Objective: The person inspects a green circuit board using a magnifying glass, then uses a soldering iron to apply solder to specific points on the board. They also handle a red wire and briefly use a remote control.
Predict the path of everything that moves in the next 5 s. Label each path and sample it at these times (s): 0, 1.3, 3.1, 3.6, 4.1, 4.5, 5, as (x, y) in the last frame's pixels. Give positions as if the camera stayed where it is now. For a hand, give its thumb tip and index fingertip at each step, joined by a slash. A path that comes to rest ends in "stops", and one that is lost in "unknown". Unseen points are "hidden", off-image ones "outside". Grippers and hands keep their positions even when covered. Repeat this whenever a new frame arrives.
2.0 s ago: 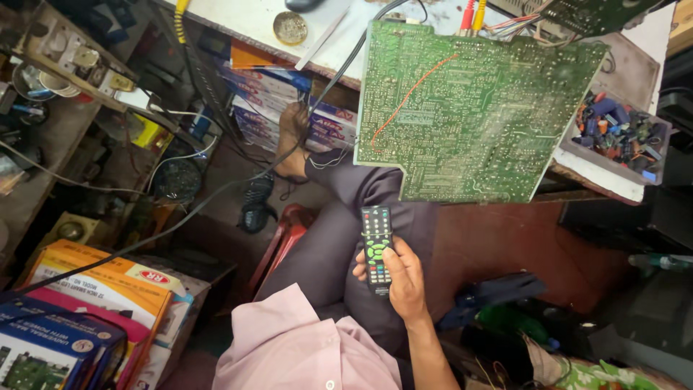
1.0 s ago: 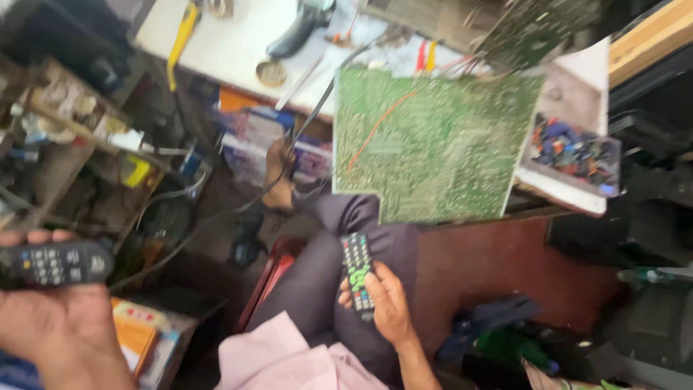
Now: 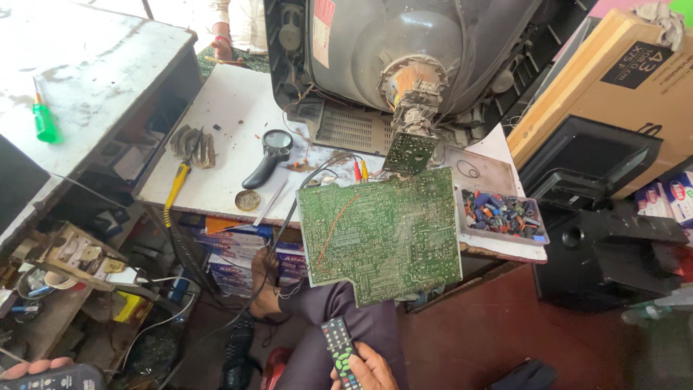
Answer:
black remote with green buttons: (342, 358) (343, 362) (331, 355) (250, 283) (205, 175) (210, 170) (211, 174)
dark rounded remote with white buttons: (56, 380) outside hidden hidden hidden hidden hidden
left hand: (2, 363)/(21, 353) outside/(7, 359) unknown
right hand: (351, 355)/(335, 346) (351, 360)/(336, 353) (324, 381)/(325, 352) (261, 303)/(267, 264) (295, 386)/(291, 378) (388, 356)/(386, 343) (380, 333)/(379, 317)

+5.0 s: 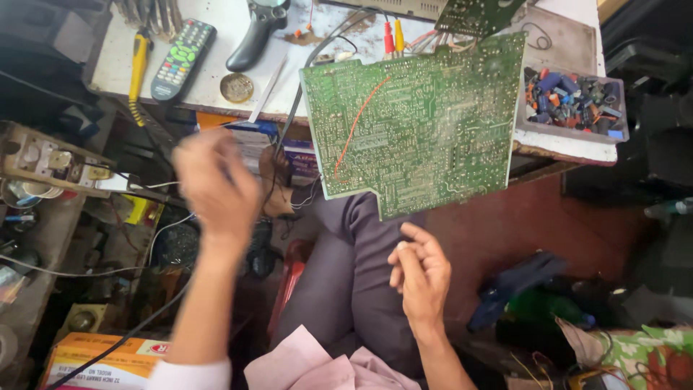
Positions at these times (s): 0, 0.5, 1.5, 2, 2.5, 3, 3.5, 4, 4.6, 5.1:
yellow-handled soldering iron: (141, 52) (141, 50) (263, 214) (448, 259) (432, 263) (489, 217) (491, 181) (466, 159) (460, 154) (461, 153)
black magnifying glass: (261, 26) (261, 26) (261, 26) (261, 26) (267, 14) (351, 130) (408, 129) stops
left hand: (229, 148)/(227, 137) (133, 59)/(123, 56) (264, 254)/(251, 261) (245, 134)/(238, 131) (275, 29)/(251, 14) (359, 182)/(326, 135) (406, 176)/(382, 141) (408, 180)/(385, 141) (405, 181)/(386, 144) (405, 180)/(389, 145)
right hand: (404, 247)/(403, 230) (381, 267)/(375, 259) (277, 272)/(263, 249) (480, 280)/(468, 258) (454, 269)/(429, 254) (514, 236)/(492, 223) (512, 198)/(508, 190) (483, 175)/(486, 164) (479, 168)/(480, 157) (481, 169)/(482, 158)

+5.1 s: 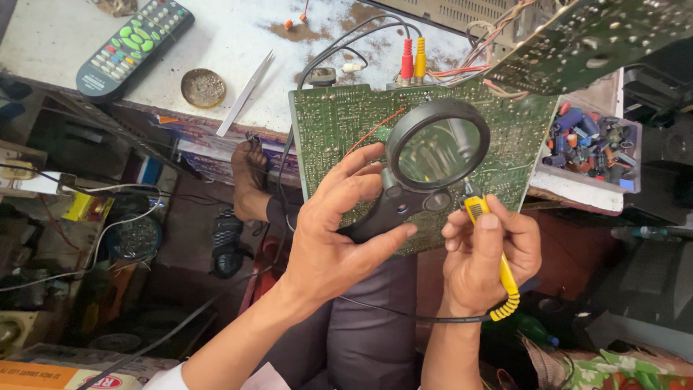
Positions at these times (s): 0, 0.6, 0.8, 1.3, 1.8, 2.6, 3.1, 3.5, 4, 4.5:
right hand: (491, 218)/(492, 205) (497, 217)/(493, 206) (499, 215)/(493, 207) (497, 215)/(486, 211) (498, 217)/(489, 213) (496, 219)/(485, 213) (494, 219)/(485, 213) (492, 222)/(483, 217) (493, 223)/(483, 218) (502, 225)/(488, 219)

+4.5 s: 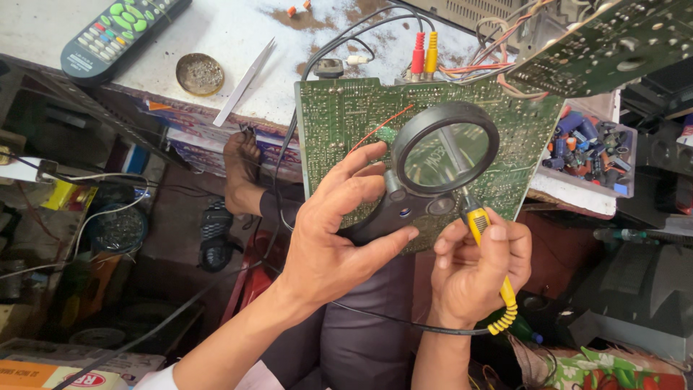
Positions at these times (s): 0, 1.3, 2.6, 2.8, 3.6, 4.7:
yellow-handled soldering iron: (478, 222) (469, 232) (430, 298) (442, 287) (440, 173) (272, 129)
black magnifying glass: hidden (408, 200) (311, 212) (366, 206) (347, 231) (252, 224)
right hand: (503, 228)/(488, 221) (492, 239)/(481, 231) (451, 302)/(433, 288) (462, 294)/(450, 277) (459, 185)/(453, 171) (247, 118)/(253, 102)

